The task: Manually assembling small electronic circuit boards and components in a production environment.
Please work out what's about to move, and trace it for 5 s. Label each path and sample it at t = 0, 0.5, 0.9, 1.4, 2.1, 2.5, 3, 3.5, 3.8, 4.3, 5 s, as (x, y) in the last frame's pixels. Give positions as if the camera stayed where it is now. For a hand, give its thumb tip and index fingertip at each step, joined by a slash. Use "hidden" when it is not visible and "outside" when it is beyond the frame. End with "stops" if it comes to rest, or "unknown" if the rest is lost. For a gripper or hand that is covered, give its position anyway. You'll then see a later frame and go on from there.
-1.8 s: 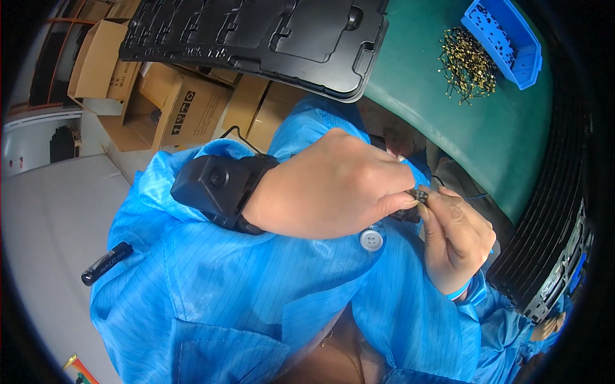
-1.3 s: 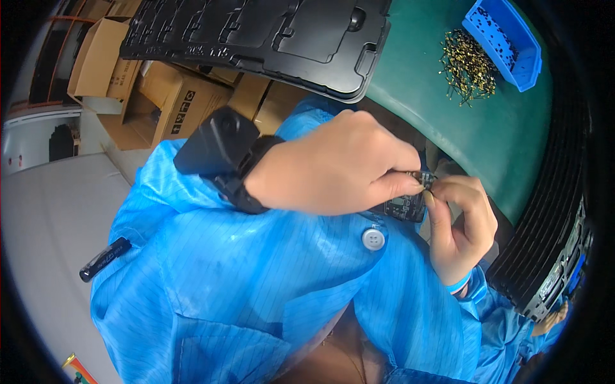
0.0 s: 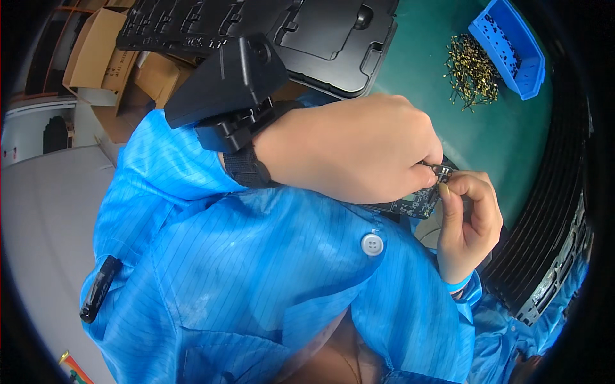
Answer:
dark circuit board: (402, 203) (413, 202) (420, 203) (438, 205) (437, 217) (438, 220) (438, 215) (437, 217) (437, 216) (439, 217) (410, 180)
left hand: (420, 181)/(400, 173) (420, 180)/(399, 173) (421, 189)/(404, 176) (397, 213)/(409, 195) (392, 220)/(412, 200) (392, 222)/(415, 204) (397, 219)/(413, 203) (394, 216)/(412, 202) (395, 216)/(413, 202) (398, 219)/(413, 203) (452, 146)/(448, 153)

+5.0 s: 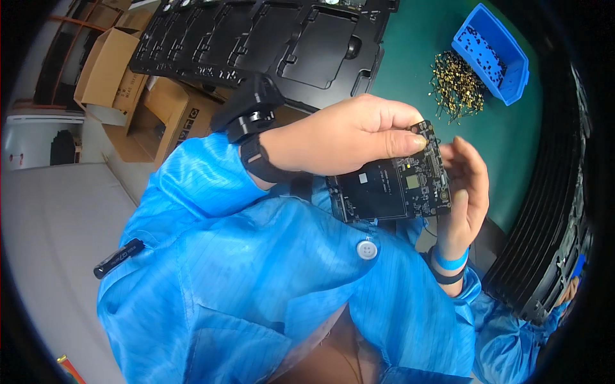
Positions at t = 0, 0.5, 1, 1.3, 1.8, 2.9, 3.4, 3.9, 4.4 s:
dark circuit board: (389, 184) (399, 199) (392, 202) (390, 201) (379, 207) (378, 211) (388, 215) (397, 218) (413, 212)
left hand: (420, 152)/(422, 160) (442, 158)/(464, 160) (430, 163)/(429, 156) (432, 175)/(428, 163) (415, 184)/(408, 175) (417, 194)/(395, 180) (417, 191)/(398, 180) (416, 194)/(401, 187) (412, 190)/(398, 186)
right hand: (451, 196)/(450, 141) (429, 181)/(433, 140) (466, 185)/(463, 166) (461, 181)/(457, 172) (443, 186)/(443, 183) (436, 191)/(445, 189) (435, 197)/(448, 193) stops

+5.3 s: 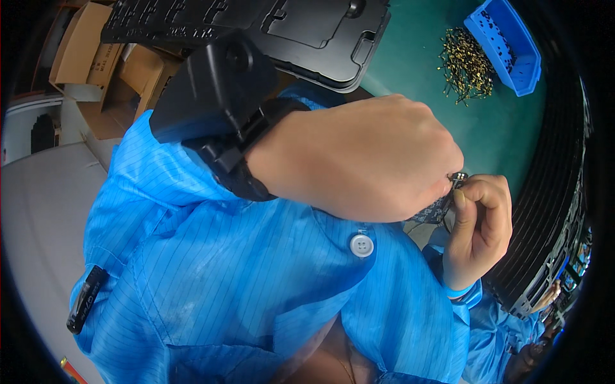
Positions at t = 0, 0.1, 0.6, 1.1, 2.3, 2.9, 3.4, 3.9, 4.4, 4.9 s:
dark circuit board: (434, 209) (436, 214) (460, 212) (460, 224) (460, 227) (454, 226) (455, 225) (454, 225) (441, 226) (435, 214)
left hand: (427, 188)/(400, 182) (421, 194)/(398, 184) (415, 207)/(410, 202) (415, 218)/(413, 211) (418, 225)/(419, 216) (413, 221)/(413, 211) (416, 219)/(412, 210) (418, 218)/(413, 210) (417, 212)/(415, 201) (424, 198)/(419, 182)
right hand: (454, 190)/(465, 193) (453, 192)/(464, 195) (442, 214)/(463, 199) (438, 223)/(462, 207) (441, 226)/(464, 209) (436, 229)/(461, 210) (435, 229)/(462, 210) (435, 229)/(461, 209) (438, 224)/(459, 209) (443, 215)/(465, 203)

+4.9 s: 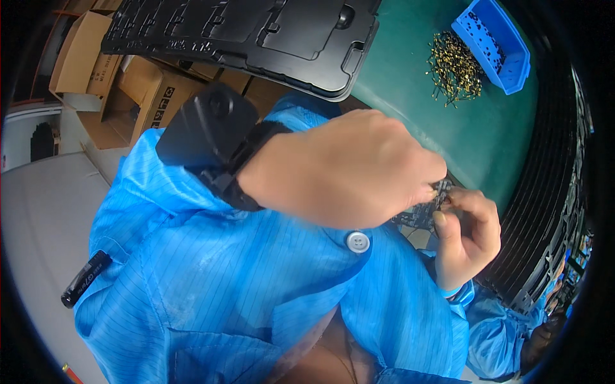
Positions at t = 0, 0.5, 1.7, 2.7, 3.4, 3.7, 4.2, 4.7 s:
dark circuit board: (421, 211) (362, 216) (362, 223) (370, 232) (409, 240) (411, 239) (413, 244) (432, 238)
left hand: (409, 197)/(404, 182) (410, 200)/(384, 192) (404, 204)/(378, 193) (403, 207)/(377, 197) (388, 227)/(384, 206) (392, 231)/(388, 210) (387, 235)/(384, 218) (387, 239)/(378, 225)
right hand: (429, 212)/(450, 200) (429, 202)/(437, 199) (430, 213)/(432, 211) (422, 212)/(434, 213) (426, 225)/(438, 224) (420, 229)/(435, 226) (412, 238)/(425, 229) (409, 247)/(423, 239)

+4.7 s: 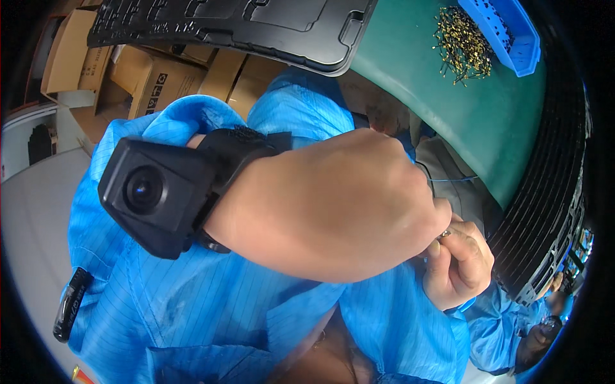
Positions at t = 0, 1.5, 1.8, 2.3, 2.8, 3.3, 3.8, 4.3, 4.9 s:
dark circuit board: (443, 234) (439, 235) (442, 233) (438, 237) (406, 218) (384, 171) (378, 142) (390, 152) (381, 157)
left hand: (393, 234)/(383, 219) (390, 235)/(380, 220) (397, 233)/(388, 218) (384, 237)/(380, 225) (421, 208)/(419, 180) (459, 110)/(458, 171) (427, 62)/(466, 136) (449, 143)/(444, 115) (446, 138)/(439, 119)
right hand: (417, 241)/(432, 233) (414, 240)/(428, 231) (416, 238)/(431, 230) (414, 243)/(428, 234) (447, 222)/(460, 169) (451, 144)/(453, 71) (465, 141)/(464, 123) (454, 162)/(483, 124) (443, 163)/(464, 155)

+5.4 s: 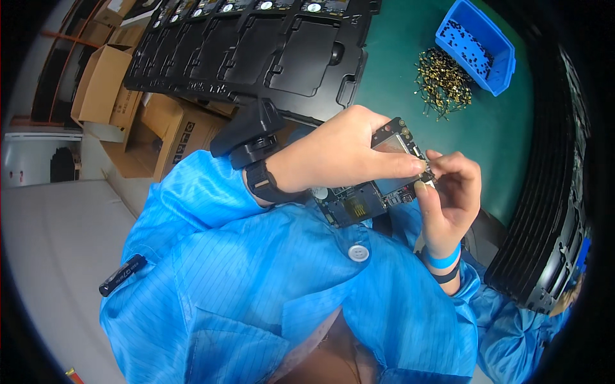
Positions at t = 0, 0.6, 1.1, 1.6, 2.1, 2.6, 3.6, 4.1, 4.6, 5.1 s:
dark circuit board: (372, 183) (370, 186) (368, 187) (370, 191) (381, 187) (384, 188) (391, 184) (388, 184) stops
left hand: (414, 174)/(416, 155) (418, 177)/(414, 166) (412, 177)/(419, 151) (414, 178)/(403, 169) (409, 191)/(419, 179) (411, 192)/(423, 181) (406, 193)/(421, 179) (400, 193)/(416, 180) (406, 189)/(421, 173) (407, 187)/(421, 173)
right hand: (411, 184)/(436, 165) (407, 190)/(429, 178) (404, 191)/(435, 169) (408, 186)/(426, 175) (415, 190)/(432, 180) (415, 193)/(432, 184) (414, 192)/(434, 185) (411, 191)/(430, 183) (406, 190)/(427, 186) (407, 193)/(425, 196)

